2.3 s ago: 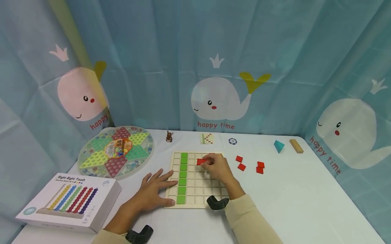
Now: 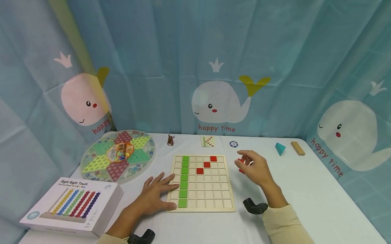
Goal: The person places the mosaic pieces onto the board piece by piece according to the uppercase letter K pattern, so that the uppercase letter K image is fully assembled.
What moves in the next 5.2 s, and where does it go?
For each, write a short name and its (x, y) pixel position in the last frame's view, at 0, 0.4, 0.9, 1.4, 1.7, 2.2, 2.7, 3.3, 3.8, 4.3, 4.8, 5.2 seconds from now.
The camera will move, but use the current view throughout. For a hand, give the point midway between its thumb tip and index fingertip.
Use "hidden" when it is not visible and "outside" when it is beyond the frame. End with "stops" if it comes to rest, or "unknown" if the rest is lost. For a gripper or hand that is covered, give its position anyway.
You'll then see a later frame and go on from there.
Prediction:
red square mosaic tile: (241, 170) (241, 170) (243, 169) (244, 165) (242, 160) (232, 157) (207, 166) (194, 176) stops
right hand: (233, 159) (240, 165) (242, 172) (243, 168) (242, 163) (231, 160) (205, 170) (191, 178) (188, 178) (201, 164) (229, 149) (237, 153)

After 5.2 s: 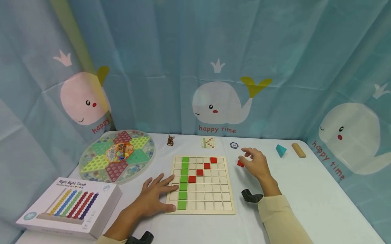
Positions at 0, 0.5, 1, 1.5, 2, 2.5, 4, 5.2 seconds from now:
red square mosaic tile: (241, 163) (241, 163) (241, 158) (239, 152) (224, 158) (211, 168) (200, 187) (200, 187)
right hand: (238, 154) (238, 164) (239, 160) (236, 154) (220, 161) (208, 172) (204, 175) (260, 172)

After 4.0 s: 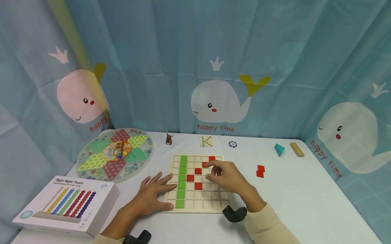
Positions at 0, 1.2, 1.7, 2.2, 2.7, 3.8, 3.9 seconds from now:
red square mosaic tile: (260, 174) (260, 174) (260, 173) (262, 171) (259, 165) (222, 181) (218, 183)
right hand: (202, 174) (258, 171) (259, 176) (260, 175) (258, 168) (218, 185) (214, 187)

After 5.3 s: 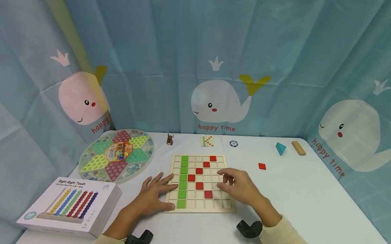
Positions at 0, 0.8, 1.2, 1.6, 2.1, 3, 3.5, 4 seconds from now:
red square mosaic tile: (262, 166) (262, 166) (262, 166) (262, 167) (264, 162) (243, 171) (225, 192) (219, 201)
right hand: (214, 182) (254, 160) (262, 163) (261, 169) (262, 164) (241, 175) (221, 194) (215, 207)

